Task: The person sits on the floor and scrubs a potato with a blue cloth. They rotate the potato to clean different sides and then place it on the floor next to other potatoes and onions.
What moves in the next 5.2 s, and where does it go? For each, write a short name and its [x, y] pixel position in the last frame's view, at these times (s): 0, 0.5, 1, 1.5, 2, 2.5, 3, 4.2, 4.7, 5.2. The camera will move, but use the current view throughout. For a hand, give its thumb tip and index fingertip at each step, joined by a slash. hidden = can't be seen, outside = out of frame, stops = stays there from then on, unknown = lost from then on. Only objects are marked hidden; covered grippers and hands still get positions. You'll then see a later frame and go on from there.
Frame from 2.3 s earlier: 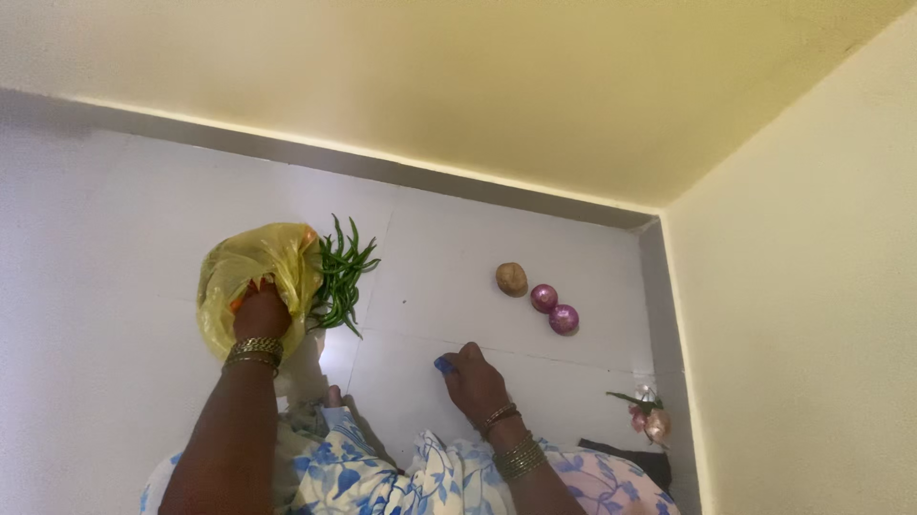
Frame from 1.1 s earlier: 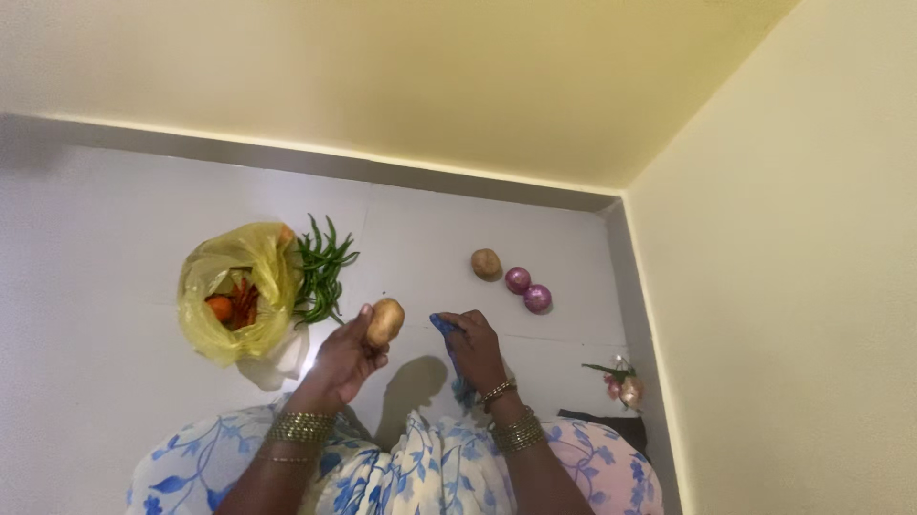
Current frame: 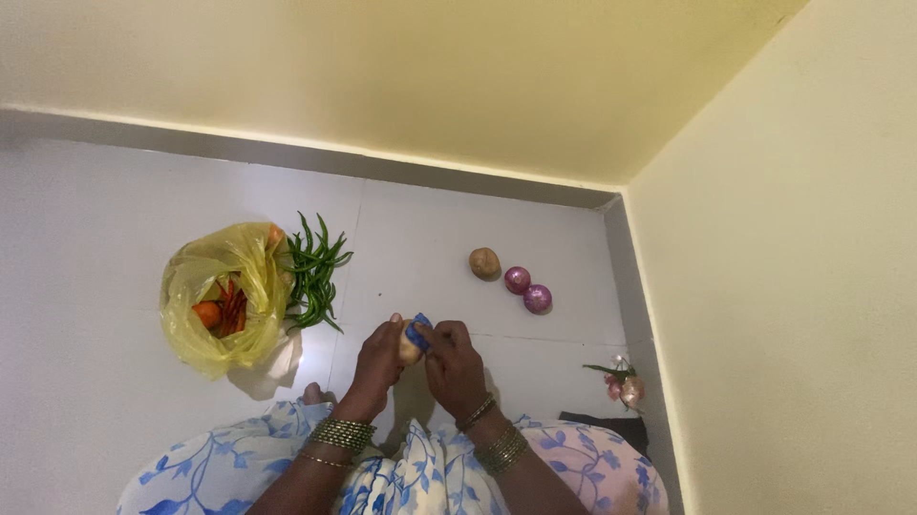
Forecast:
blue cloth: [420, 332] [442, 359] [420, 329] [409, 336] [425, 326] [441, 355] [415, 329] [439, 347] [425, 326] [418, 330]
left hand: [395, 317]/[414, 330] [401, 321]/[416, 329] [396, 317]/[409, 335] [394, 313]/[407, 327] [402, 319]/[415, 328] [406, 320]/[420, 327] [399, 314]/[412, 313] [410, 324]/[419, 310] [410, 334]/[419, 315] [409, 331]/[416, 319]
right hand: [435, 351]/[421, 327] [443, 339]/[425, 327] [432, 348]/[421, 324] [422, 360]/[406, 331] [439, 342]/[426, 321] [444, 337]/[429, 321] [429, 352]/[414, 329] [449, 336]/[434, 313] [439, 342]/[427, 321] [436, 350]/[420, 326]

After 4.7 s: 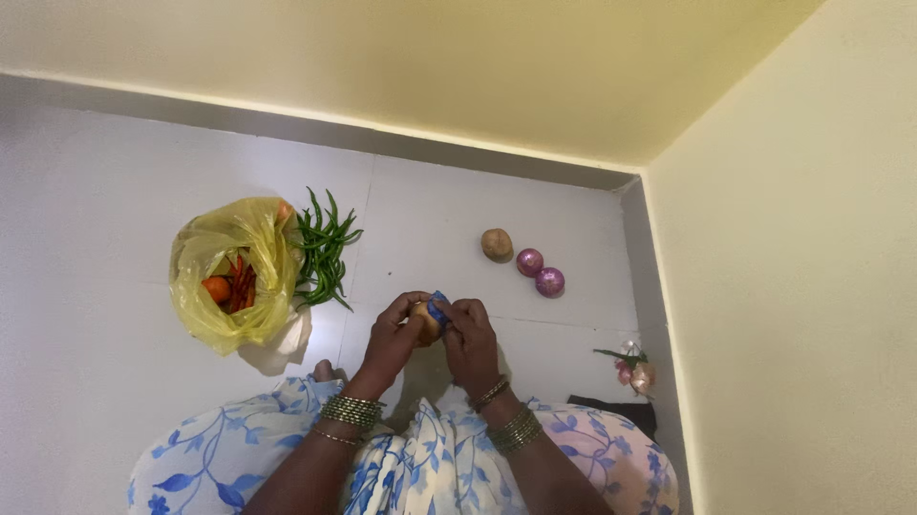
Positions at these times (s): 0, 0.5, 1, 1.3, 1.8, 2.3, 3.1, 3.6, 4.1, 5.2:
blue cloth: [437, 309] [430, 312] [440, 310] [438, 310] [431, 313] [433, 314] [449, 330] [446, 330] [446, 329] [443, 304]
left hand: [422, 316]/[431, 297] [421, 313]/[428, 302] [425, 316]/[434, 296] [422, 317]/[434, 297] [423, 315]/[433, 301] [423, 317]/[433, 301] [418, 313]/[437, 296] [410, 311]/[436, 308] [407, 303]/[430, 306] [421, 318]/[434, 297]

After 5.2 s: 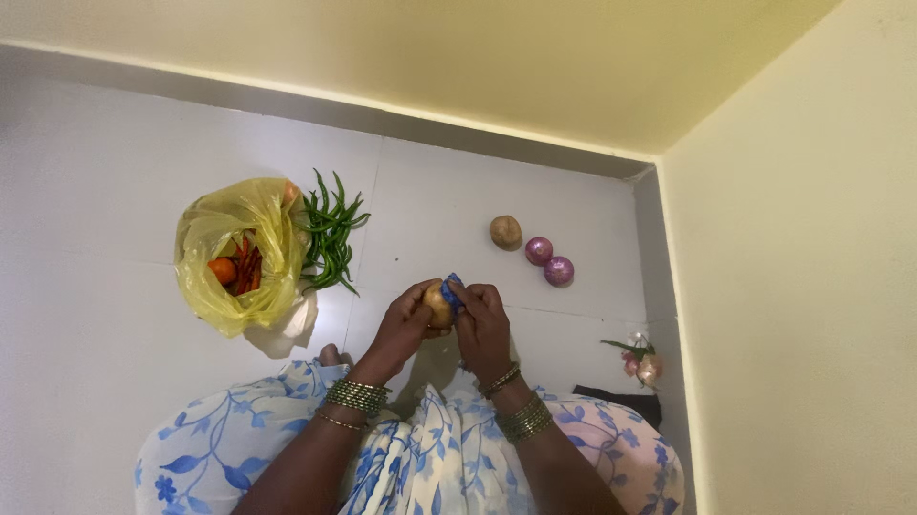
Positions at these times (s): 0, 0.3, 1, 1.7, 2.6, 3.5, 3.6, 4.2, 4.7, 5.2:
blue cloth: [451, 292] [449, 293] [457, 291] [459, 311] [447, 295] [449, 298] [443, 294] [453, 314] [465, 320] [461, 319]
left hand: [429, 305]/[442, 284] [428, 308]/[443, 284] [433, 307]/[445, 282] [428, 298]/[441, 280] [422, 297]/[440, 284] [412, 280]/[429, 276] [407, 280]/[427, 276] [414, 281]/[438, 289] [432, 291]/[436, 279] [432, 307]/[436, 280]

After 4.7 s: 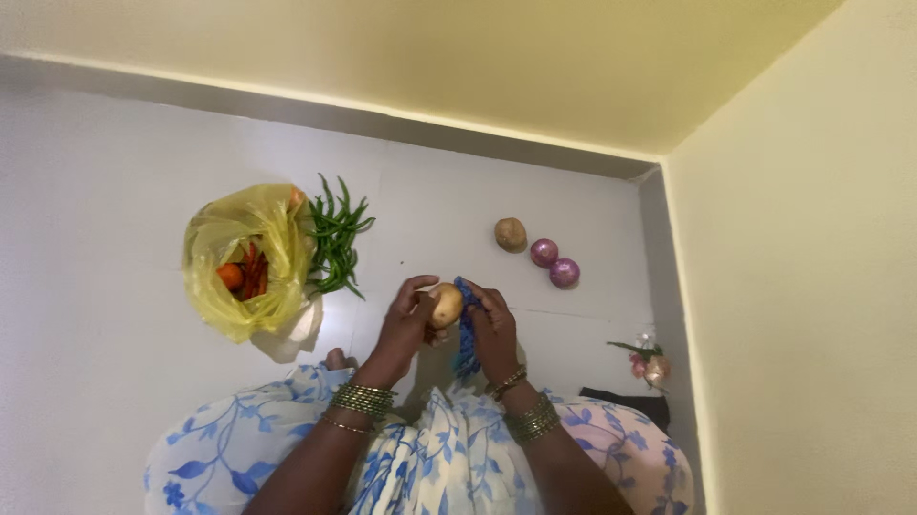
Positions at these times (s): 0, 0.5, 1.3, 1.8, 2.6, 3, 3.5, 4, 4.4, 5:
light brown oval potato: [446, 305] [440, 302] [444, 306] [450, 305] [451, 309] [448, 306] [432, 299] [435, 311] [443, 317] [424, 297]
blue cloth: [467, 323] [463, 322] [463, 319] [466, 319] [465, 320] [466, 317] [437, 310] [440, 301] [458, 322] [435, 306]
left hand: [434, 295]/[438, 283] [434, 310]/[438, 283] [433, 311]/[444, 288] [444, 315]/[447, 290] [442, 304]/[449, 294] [444, 299]/[447, 288] [417, 286]/[424, 283] [425, 290]/[436, 293] [433, 296]/[442, 298] [411, 285]/[423, 284]
right hand: [475, 309]/[464, 282] [474, 309]/[464, 280] [475, 310]/[461, 280] [481, 307]/[466, 278] [480, 306]/[465, 278] [478, 304]/[465, 277] [442, 330]/[425, 307] [454, 321]/[441, 298] [467, 312]/[452, 289] [445, 329]/[428, 300]

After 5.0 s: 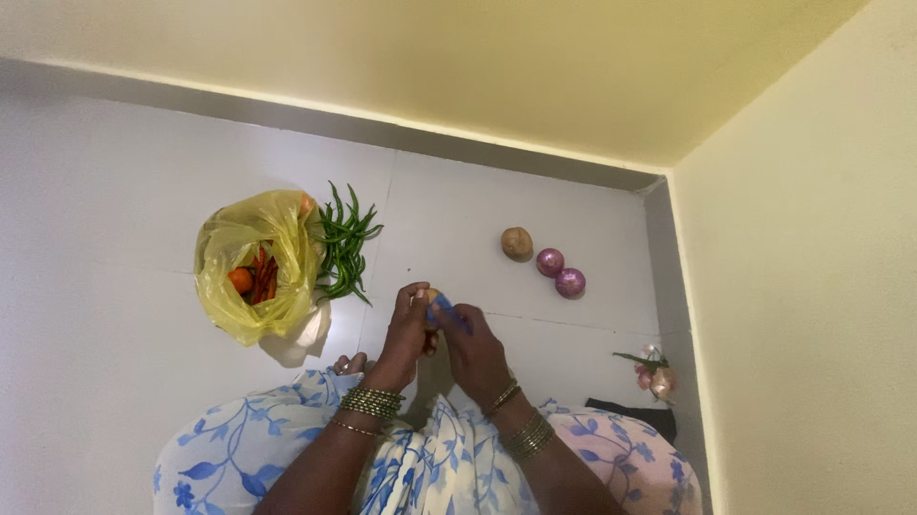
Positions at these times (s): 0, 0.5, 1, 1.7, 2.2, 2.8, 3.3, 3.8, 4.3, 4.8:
light brown oval potato: [433, 303] [442, 322] [444, 316] [441, 312] [447, 322] [431, 303] [449, 324] [448, 329] [440, 307] [452, 330]
blue cloth: [444, 312] [447, 311] [457, 324] [451, 316] [457, 338] [441, 319] [457, 308] [458, 308] [448, 318] [461, 326]
left hand: [420, 291]/[431, 290] [428, 291]/[446, 300] [428, 293]/[443, 300] [428, 293]/[447, 301] [429, 294]/[451, 320] [412, 285]/[436, 317] [438, 300]/[454, 315] [432, 312]/[444, 318] [419, 298]/[439, 314] [438, 305]/[447, 317]
right hand: [453, 335]/[437, 306] [462, 330]/[448, 305] [466, 324]/[457, 294] [460, 335]/[447, 310] [469, 323]/[458, 294] [448, 340]/[427, 312] [471, 322]/[456, 298] [471, 326]/[457, 301] [450, 337]/[432, 313] [473, 324]/[453, 300]

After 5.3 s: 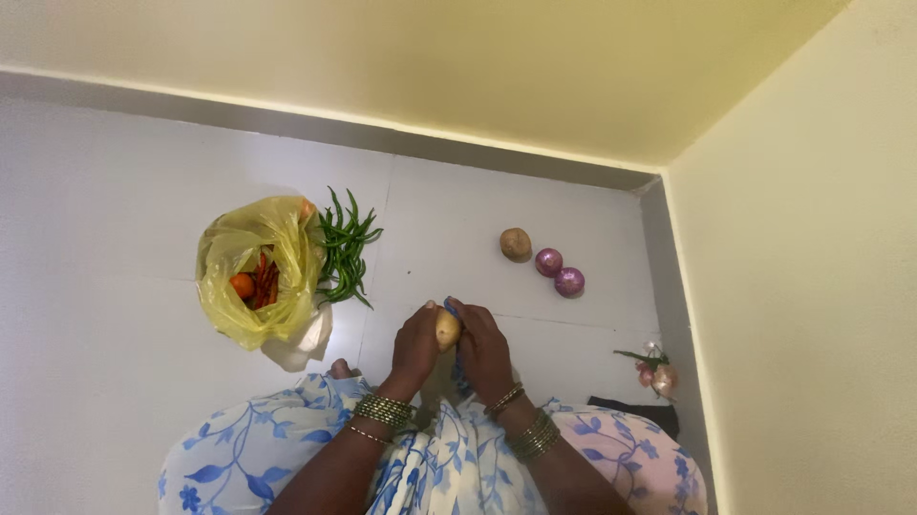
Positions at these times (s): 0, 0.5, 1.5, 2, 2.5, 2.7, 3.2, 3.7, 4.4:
light brown oval potato: [446, 329] [429, 308] [451, 330] [433, 310] [446, 334] [449, 329] [458, 316] stops
blue cloth: [456, 323] [429, 315] [460, 331] [440, 324] [447, 312] [457, 336] [465, 351] [471, 310] [470, 311]
left hand: [430, 304]/[444, 320] [412, 295]/[432, 314] [434, 306]/[445, 321] [413, 299]/[437, 311] [431, 307]/[441, 321] [432, 304]/[443, 318] [456, 327]/[452, 298] [454, 328]/[457, 298] [448, 316]/[454, 293]
right hand: [466, 330]/[452, 303] [446, 347]/[426, 317] [471, 326]/[455, 303] [446, 345]/[428, 318] [464, 332]/[446, 307] [470, 330]/[457, 302] [479, 327]/[474, 298] [483, 326]/[475, 289] [479, 324]/[472, 288]

